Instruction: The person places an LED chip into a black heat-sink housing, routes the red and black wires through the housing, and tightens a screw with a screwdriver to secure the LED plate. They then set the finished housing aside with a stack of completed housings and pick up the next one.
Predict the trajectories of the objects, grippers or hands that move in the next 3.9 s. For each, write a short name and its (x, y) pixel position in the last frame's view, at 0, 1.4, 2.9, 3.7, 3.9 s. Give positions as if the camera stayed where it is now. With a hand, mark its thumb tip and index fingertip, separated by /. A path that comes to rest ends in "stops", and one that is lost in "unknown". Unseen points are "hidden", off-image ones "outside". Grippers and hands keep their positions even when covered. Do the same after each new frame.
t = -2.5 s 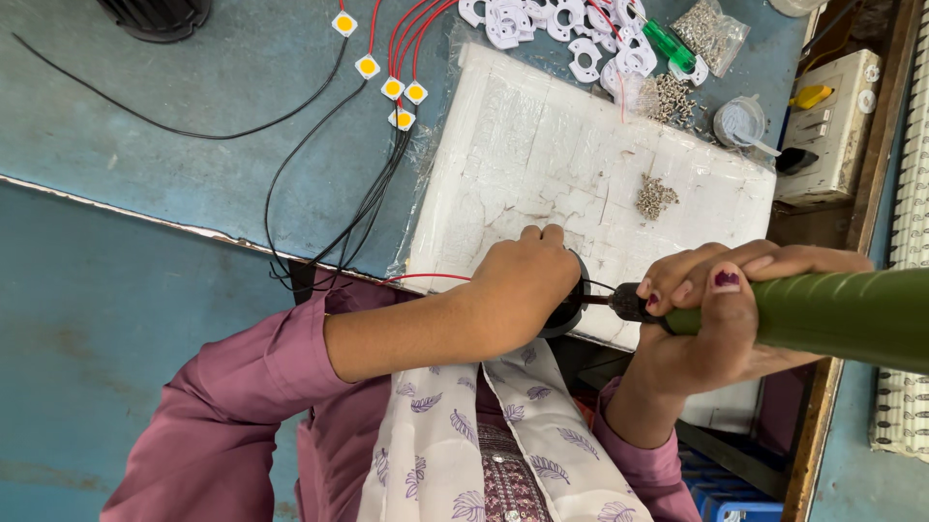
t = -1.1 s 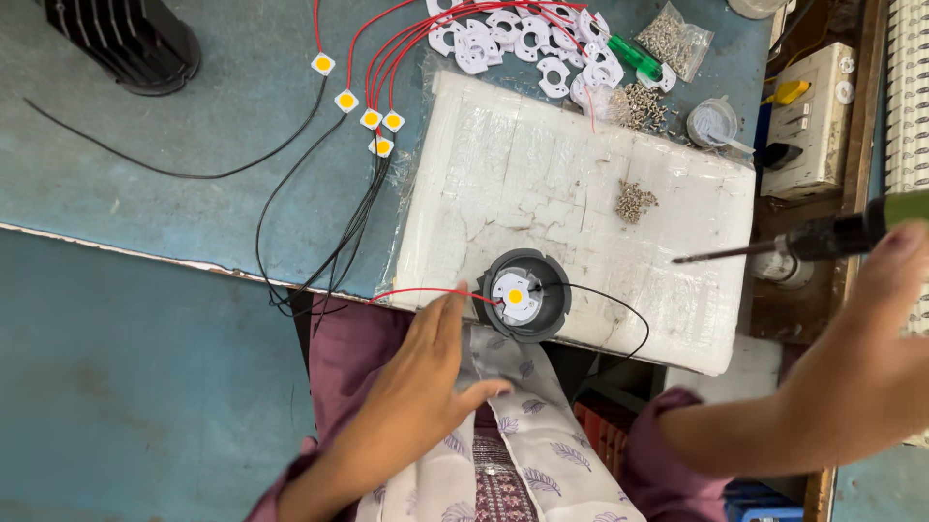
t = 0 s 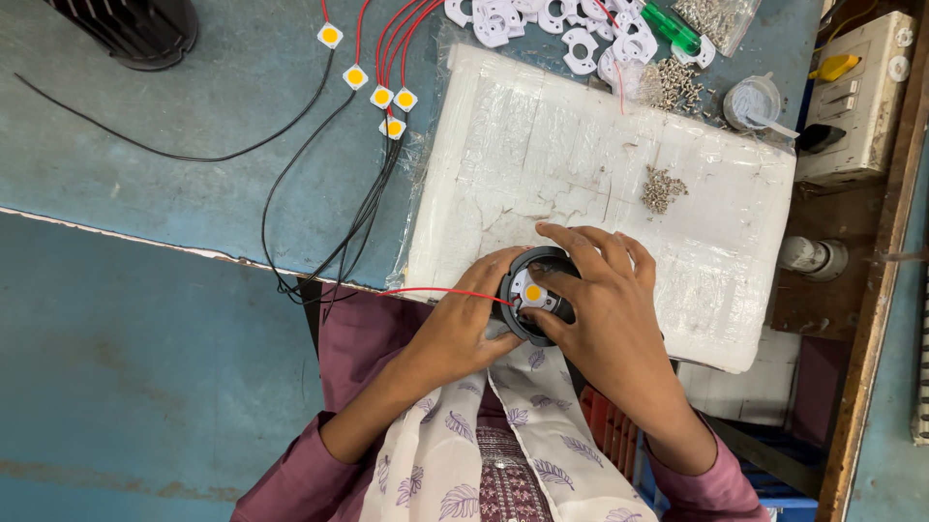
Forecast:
green electric screwdriver: hidden hidden (924, 174) (799, 273) (797, 273)
left hand: (525, 337)/(523, 246) (524, 335)/(519, 243) (535, 330)/(526, 239) (543, 333)/(536, 240) (545, 333)/(535, 240)
right hand: (535, 317)/(537, 279) (639, 188)/(648, 180) outside (748, 232)/(790, 223) (742, 229)/(788, 217)

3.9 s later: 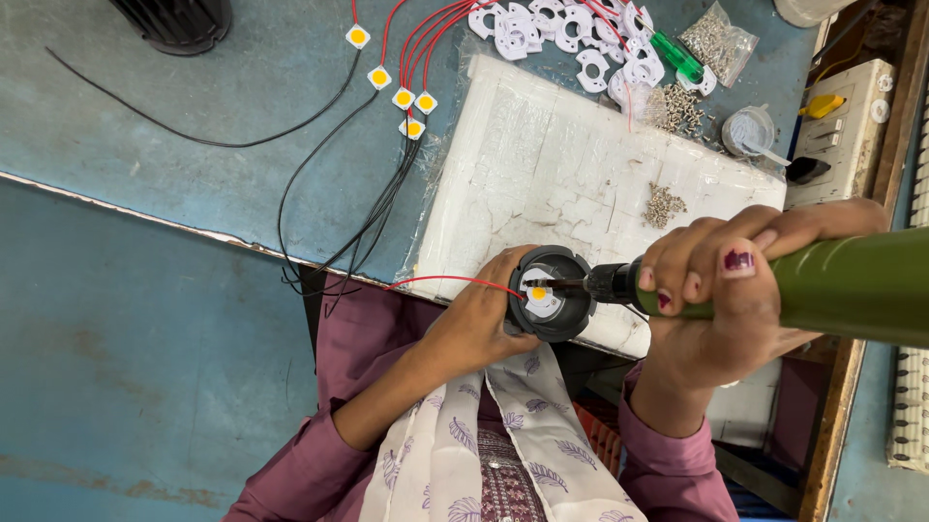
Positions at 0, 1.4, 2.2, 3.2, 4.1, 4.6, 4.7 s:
black heat-sink housing with wired LED: (550, 293) (551, 291) (556, 302) (544, 286) (524, 277) (536, 245) (534, 247)
green electric screwdriver: (791, 286) (816, 323) (787, 355) (825, 349) outside stops
left hand: (541, 340)/(537, 248) (542, 338)/(538, 246) (545, 351)/(542, 253) (532, 328)/(537, 245) (517, 306)/(513, 231) (520, 220)/(530, 190) (517, 225)/(528, 191)
right hand: (741, 242)/(784, 233) (797, 272)/(852, 266) (778, 348)/(847, 308) (724, 257)/(776, 254) (531, 293)/(540, 268) (567, 259)/(569, 230) (575, 259)/(577, 226)

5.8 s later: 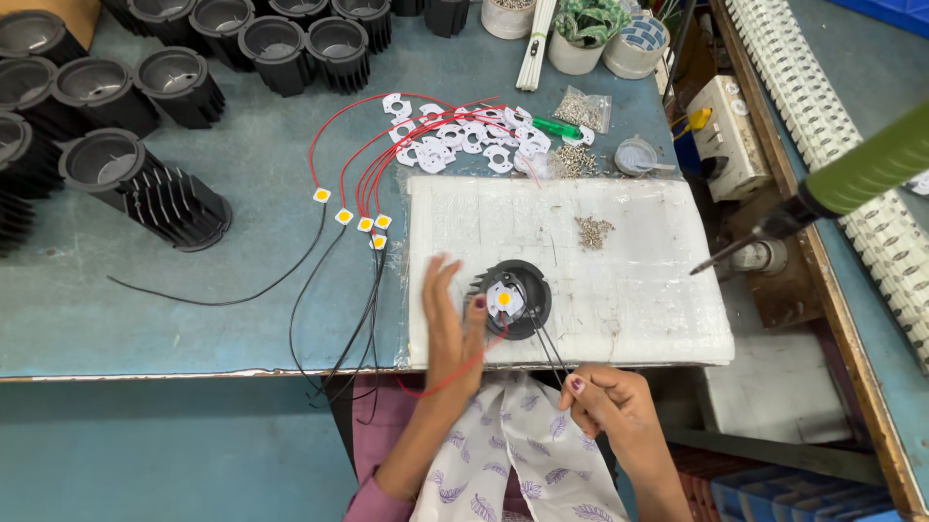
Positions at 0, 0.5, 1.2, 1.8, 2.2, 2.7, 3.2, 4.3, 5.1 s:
black heat-sink housing with wired LED: (511, 299) (511, 299) (511, 299) (511, 299) (520, 304) (520, 317) (516, 320) (518, 330) (538, 400)
left hand: (473, 303)/(458, 271) (400, 381)/(371, 361) (335, 357)/(332, 355) (476, 259)/(473, 243) (506, 279)/(511, 266) (508, 302)/(517, 272) (503, 306)/(510, 277) (462, 302)/(491, 288) (303, 208)/(288, 212)
right hand: (578, 379)/(568, 406) (590, 369)/(578, 392) (607, 371)/(584, 378) (600, 362)/(585, 381) (595, 367)/(580, 385) (600, 386)/(584, 404) (581, 382)/(567, 397) (559, 345)/(542, 310) (569, 390)/(542, 352)

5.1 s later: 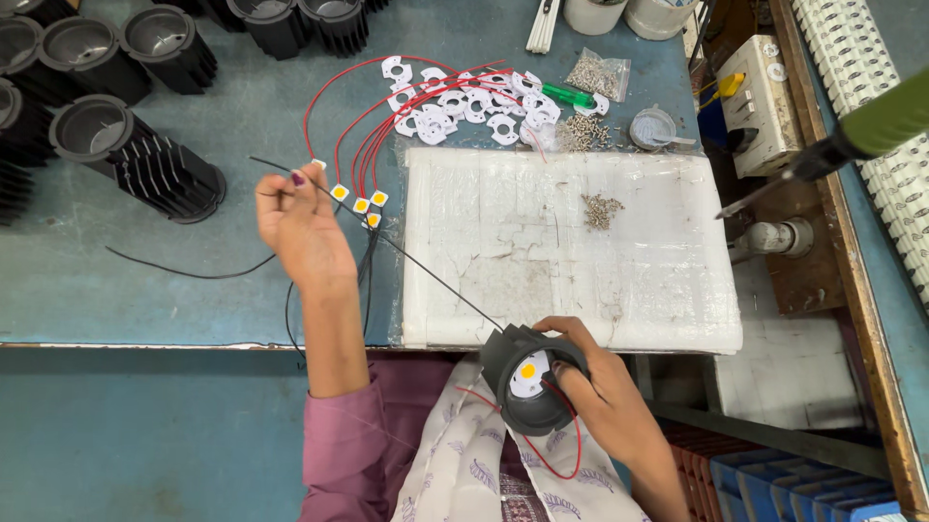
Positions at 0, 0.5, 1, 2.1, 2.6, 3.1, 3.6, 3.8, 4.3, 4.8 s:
black heat-sink housing with wired LED: (533, 380) (542, 314) (494, 277) (498, 280) (516, 300) (515, 305) (518, 296) (513, 301) (503, 303) (507, 310)
left hand: (302, 178)/(287, 183) (317, 198)/(260, 177) (465, 282)/(454, 231) (465, 289)/(445, 228) (507, 340)/(505, 273) (518, 337)/(507, 298) (508, 326)/(508, 290) (499, 324)/(500, 287) (486, 309)/(487, 283) (497, 306)/(487, 274)
right hand: (565, 372)/(540, 332) (565, 312)/(555, 290) (548, 317)/(525, 281) (518, 326)/(510, 354) (515, 320)/(509, 330) (506, 358)/(502, 314) (510, 348)/(502, 327) (538, 343)/(529, 325) (572, 206)/(560, 212) (548, 206)/(523, 229)

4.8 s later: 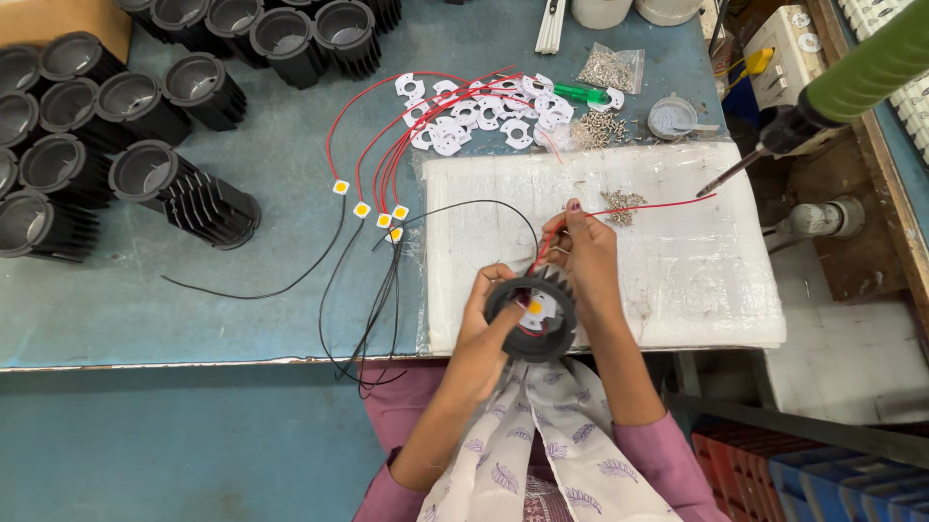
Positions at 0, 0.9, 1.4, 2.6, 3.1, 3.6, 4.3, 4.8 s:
black heat-sink housing with wired LED: (533, 313) (532, 316) (527, 316) (527, 320) outside outside outside outside
empty black heat-sink housing: (348, 38) (348, 38) (348, 38) (348, 38) (348, 38) (348, 38) (350, 42) (508, 234)
left hand: (524, 309)/(512, 277) (538, 347)/(512, 271) (546, 341)/(516, 268) (517, 333)/(530, 264) (459, 12)/outside outside (367, 30)/(348, 14) (487, 268)/(490, 248)
right hand: (570, 205)/(547, 230) (587, 235)/(558, 250) (579, 232)/(552, 248) (577, 220)/(557, 240) (595, 242)/(580, 252) (596, 241)/(579, 255) (588, 232)/(572, 246) (591, 230)/(578, 236)

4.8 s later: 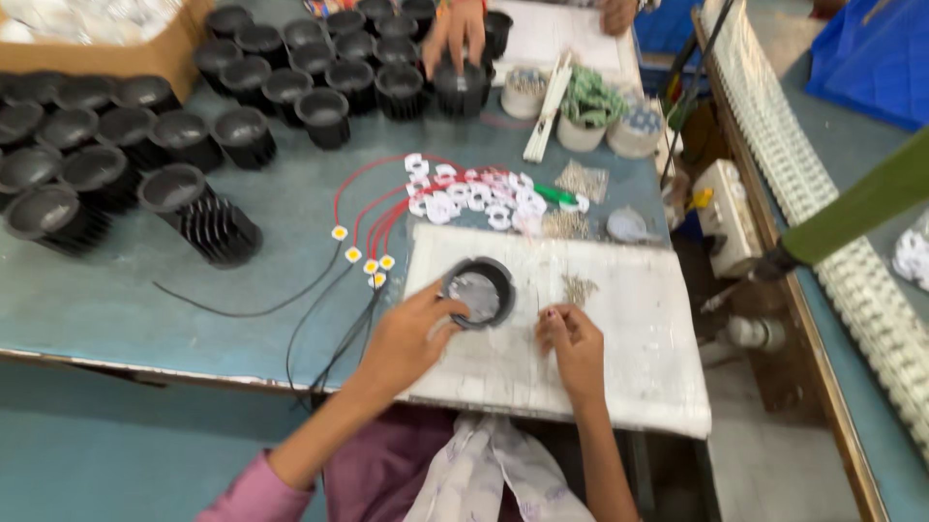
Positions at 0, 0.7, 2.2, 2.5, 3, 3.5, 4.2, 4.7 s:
empty black heat-sink housing: (476, 293) (507, 320) (535, 320) (541, 317) (552, 317) (498, 317) stops
LED chip with red and black wires: (353, 254) (353, 254) (353, 254) (353, 254) (366, 287) (382, 275) (613, 455) (602, 409)
left hand: (454, 327)/(459, 309) (439, 392)/(435, 379) (424, 473)/(411, 482) (376, 296)/(359, 282) (388, 291)/(375, 282) (424, 296)/(421, 278) (593, 465)/(602, 478) (576, 425)/(589, 430)
right hand: (553, 312)/(542, 316) (516, 358)/(541, 306) (555, 354)/(573, 312) (561, 352)/(587, 300) (571, 349)/(594, 309) (584, 346)/(624, 291) (649, 507)/(638, 469) (766, 436)/(773, 412)

